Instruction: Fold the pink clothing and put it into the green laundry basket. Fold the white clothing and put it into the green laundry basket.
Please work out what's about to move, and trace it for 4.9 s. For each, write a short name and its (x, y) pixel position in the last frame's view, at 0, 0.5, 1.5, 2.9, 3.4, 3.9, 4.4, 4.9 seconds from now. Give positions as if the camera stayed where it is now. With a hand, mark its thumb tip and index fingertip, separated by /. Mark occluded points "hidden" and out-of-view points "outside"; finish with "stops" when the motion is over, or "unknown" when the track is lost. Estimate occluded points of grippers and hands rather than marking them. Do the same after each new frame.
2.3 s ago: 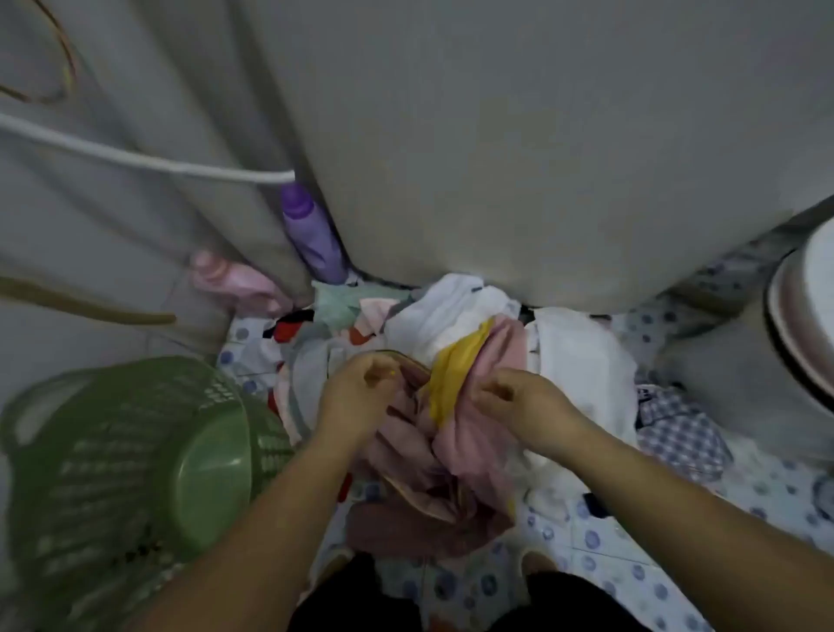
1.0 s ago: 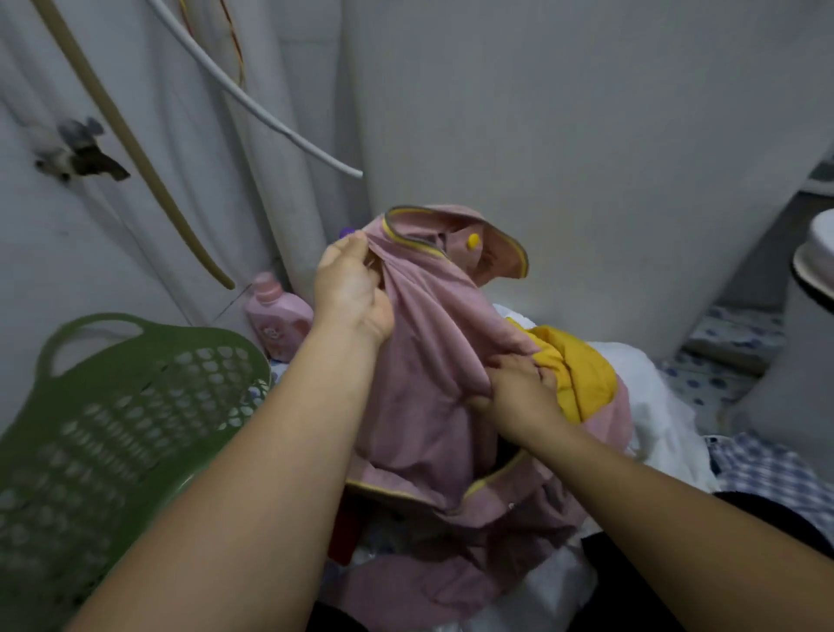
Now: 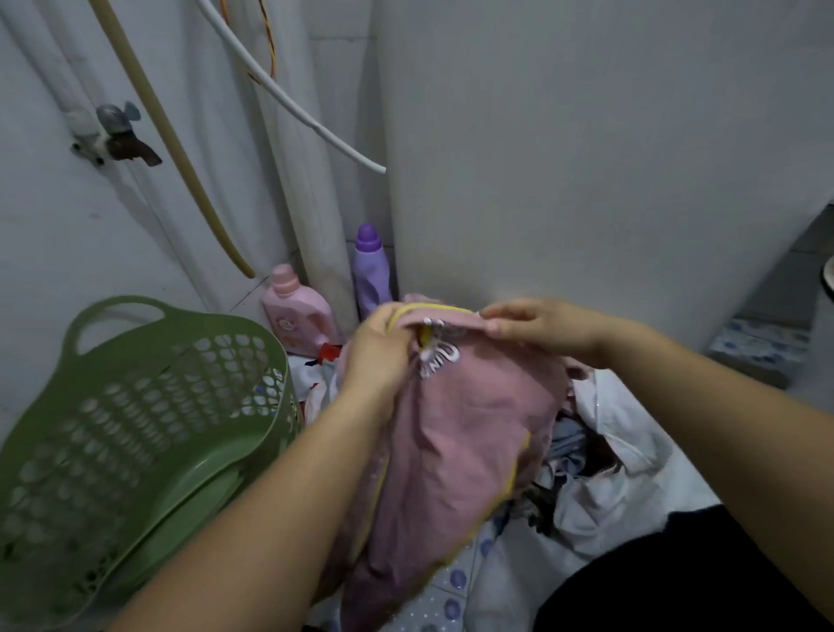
pink jacket with yellow trim: (456, 437) (375, 406) (281, 314) (279, 385) (85, 324) (239, 473) (187, 471) (187, 471)
light pink garment: hidden (496, 452) (496, 452) (496, 452) (496, 452) (496, 452) (496, 452) (508, 435)
left hand: (409, 326)/(430, 318) (297, 300)/(299, 274) (194, 296)/(191, 289) (204, 356)/(206, 349) outside (157, 436)/(155, 426) (307, 370)/(300, 343) (428, 436)/(430, 402)
right hand: (476, 331)/(472, 321) (444, 317)/(433, 302) (309, 389)/(343, 270) (265, 321)/(262, 307) (0, 302)/outside (248, 413)/(236, 393) (396, 414)/(397, 404) (489, 433)/(487, 426)

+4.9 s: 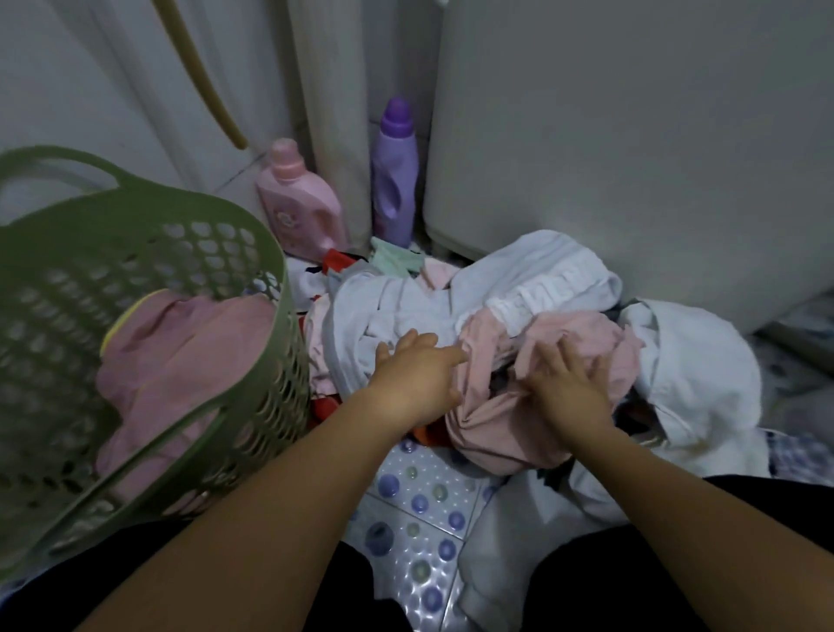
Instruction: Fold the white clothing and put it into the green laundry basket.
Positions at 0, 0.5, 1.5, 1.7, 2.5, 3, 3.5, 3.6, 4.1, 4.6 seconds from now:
light pink garment: (534, 384) (487, 381) (199, 154) outside (124, 411) stops
white garment: (684, 397) (684, 397) (406, 307) (320, 278) (337, 392) (293, 311) (145, 323) (160, 332) (30, 338) outside
left hand: (462, 390)/(467, 346) (485, 341)/(496, 314) unknown
right hand: (527, 388)/(522, 377) (500, 307)/(503, 318) unknown

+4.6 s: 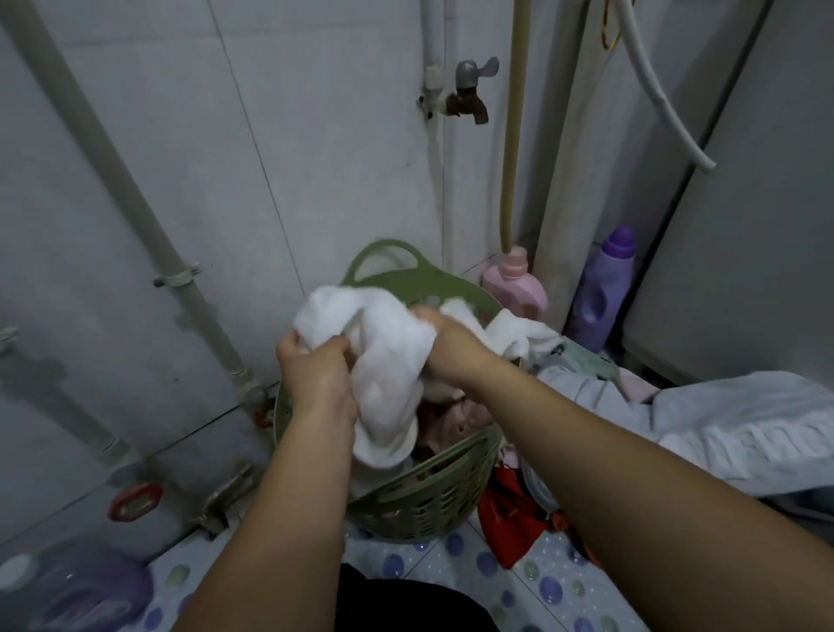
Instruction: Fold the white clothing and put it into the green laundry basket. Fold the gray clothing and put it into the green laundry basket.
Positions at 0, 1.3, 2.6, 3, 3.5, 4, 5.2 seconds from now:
white garment: (384, 358) (380, 366) (483, 433) stops
green laundry basket: (397, 417) (397, 417) (422, 398) (406, 393) (374, 377) stops
light gray zip sweatshirt: (717, 430) (717, 430) (717, 430) (717, 430) (717, 430) (742, 430) outside
left hand: (352, 336)/(314, 322) (462, 405)/(469, 396) (407, 417)/(426, 412) (315, 436)/(329, 430) (543, 445)/(569, 424) (630, 480)/(643, 471) (763, 268)/(762, 242)
right hand: (392, 331)/(386, 349) (443, 354)/(424, 352) (518, 474)/(512, 457) (429, 453)/(444, 453) (579, 493)/(584, 479) (702, 522)/(700, 525) (757, 472)/(764, 389)

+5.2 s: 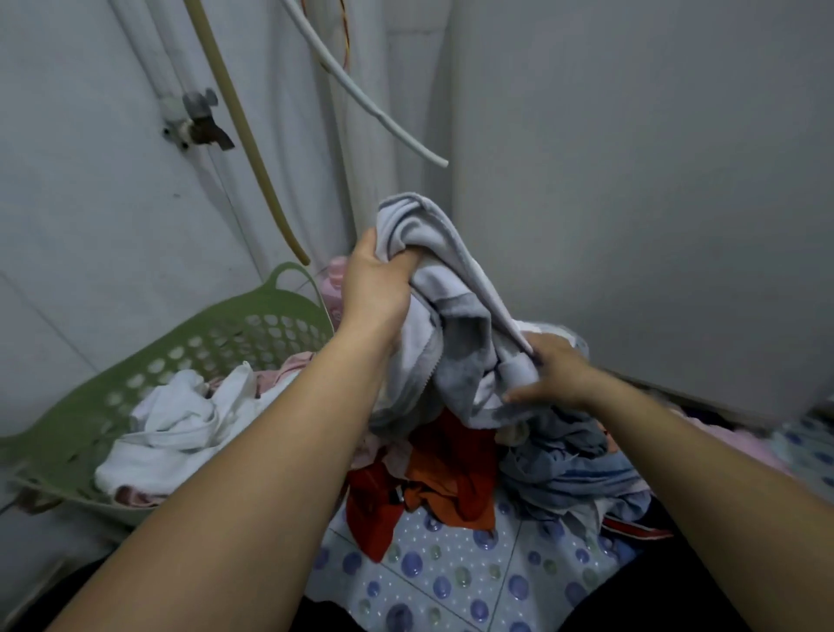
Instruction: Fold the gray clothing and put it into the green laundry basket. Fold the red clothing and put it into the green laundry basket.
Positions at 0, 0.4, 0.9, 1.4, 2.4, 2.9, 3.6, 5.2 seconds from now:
light gray zip sweatshirt: (450, 326) (410, 294) (399, 311) (358, 281) (182, 313) (236, 394) (247, 359) (247, 359)
red and white garment: (469, 456) (469, 456) (469, 456) (469, 456) (469, 456) (469, 456) (455, 434) (453, 328)
left hand: (417, 241)/(412, 221) (331, 185)/(328, 186) (427, 304)/(336, 234) (313, 213)/(315, 223) (58, 327)/(105, 321) (204, 359)/(171, 347) (406, 419)/(407, 399) (388, 359)/(402, 349)
right hand: (488, 401)/(504, 334) (499, 286)/(484, 281) (367, 229)/(346, 231) (375, 384)/(426, 265) (245, 298)/(254, 290) (312, 354)/(319, 337) (454, 436)/(464, 409) (450, 281)/(449, 278)

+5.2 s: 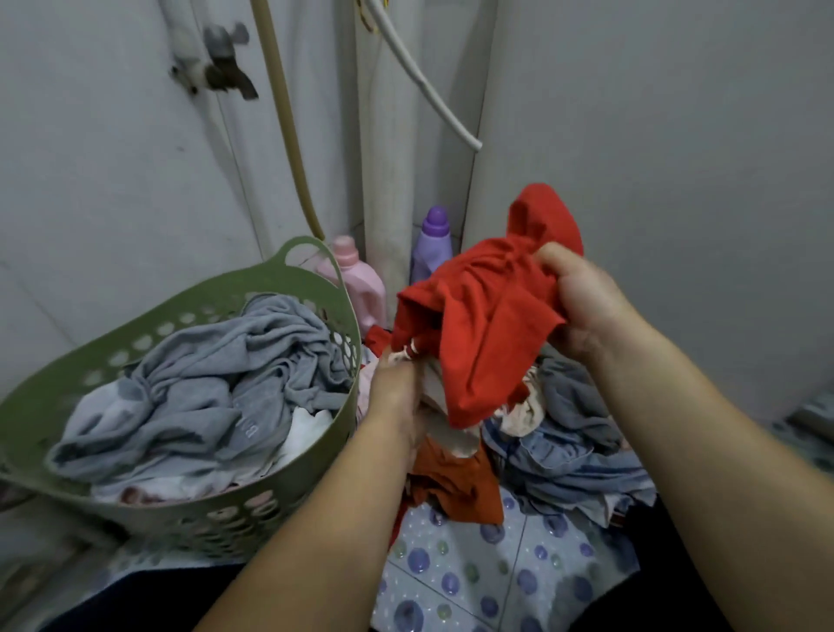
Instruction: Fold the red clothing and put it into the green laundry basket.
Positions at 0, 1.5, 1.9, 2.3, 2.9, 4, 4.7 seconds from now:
red and white garment: (482, 319) (214, 419) stops
red and navy striped jacket: (397, 515) (393, 488) (402, 426) (436, 375) (489, 326) (480, 287) (212, 292)
left hand: (427, 349)/(439, 339) (396, 466)/(380, 479) (438, 433)/(430, 426) (517, 351)/(505, 356) (504, 405)/(395, 340) (434, 227)/(468, 225) outside/(40, 221)
right hand: (518, 268)/(525, 264) (426, 485)/(417, 477) (428, 488)/(448, 422) (489, 392)/(481, 361) (559, 189)/(604, 143) (555, 288)/(537, 302) (255, 225)/(256, 254)

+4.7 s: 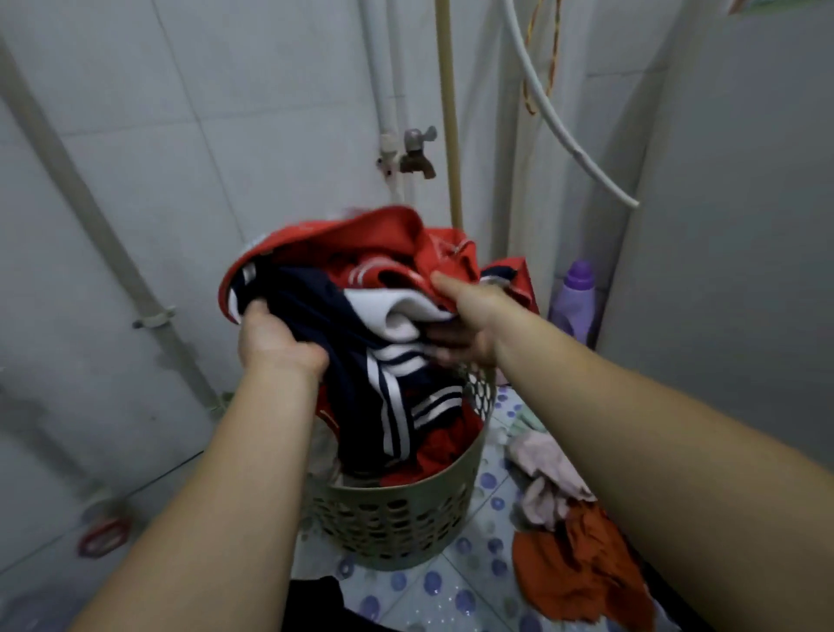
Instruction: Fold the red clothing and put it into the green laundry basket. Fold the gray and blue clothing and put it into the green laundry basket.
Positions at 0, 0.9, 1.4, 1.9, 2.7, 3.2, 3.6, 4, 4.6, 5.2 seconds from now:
red and navy striped jacket: (378, 326) (381, 418) (379, 463) (378, 448) (377, 424) stops
dark gray garment: (752, 486) (752, 486) (752, 486) (752, 486) (752, 486) (752, 486) (738, 475) (702, 470) (684, 536) (652, 384)
left hand: (278, 285)/(303, 272) (364, 443)/(347, 382) unknown
right hand: (428, 279)/(425, 301) (388, 413)/(374, 353) (392, 438)/(410, 416) unknown

